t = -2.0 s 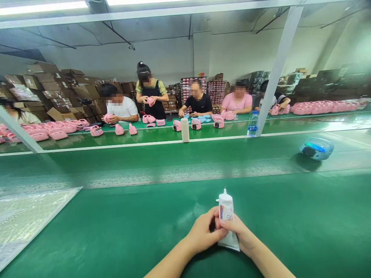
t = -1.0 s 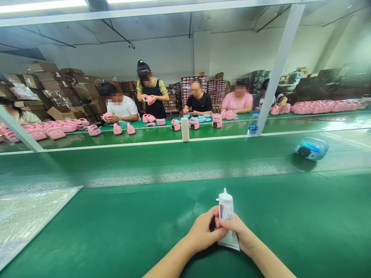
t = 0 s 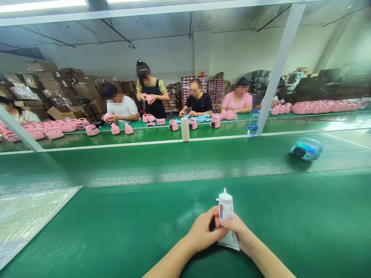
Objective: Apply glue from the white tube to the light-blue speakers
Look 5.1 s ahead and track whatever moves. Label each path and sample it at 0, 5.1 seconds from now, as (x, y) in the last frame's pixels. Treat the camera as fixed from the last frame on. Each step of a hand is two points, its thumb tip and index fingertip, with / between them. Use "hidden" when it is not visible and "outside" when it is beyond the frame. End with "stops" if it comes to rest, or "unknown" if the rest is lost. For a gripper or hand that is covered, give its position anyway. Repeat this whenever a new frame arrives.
left hand: (226, 234)/(227, 215) (194, 209)/(191, 186)
right hand: (220, 220)/(218, 223) (215, 213)/(211, 214)

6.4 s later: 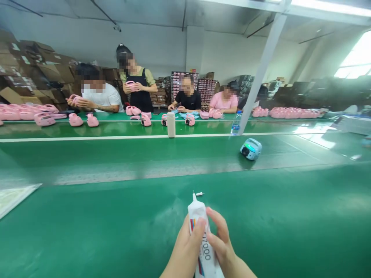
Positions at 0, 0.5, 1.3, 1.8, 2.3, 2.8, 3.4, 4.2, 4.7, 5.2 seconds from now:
white glue tube: (202, 242) (236, 194) (228, 193) (222, 190) (203, 212) (225, 196) (222, 194) (213, 196) (211, 197) (220, 196)
left hand: (201, 217)/(207, 210) (211, 249)/(215, 253) (214, 260)/(216, 262) (215, 257)/(219, 265) (217, 261)/(220, 263) stops

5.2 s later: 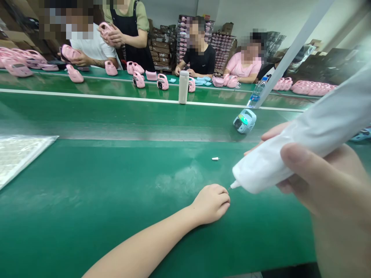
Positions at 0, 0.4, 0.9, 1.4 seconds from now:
white glue tube: (305, 137) (313, 141) (313, 138) (296, 149)
right hand: (279, 142)/(263, 145) (337, 118)/(287, 134) (339, 116)/(294, 135) (312, 124)/(273, 137)

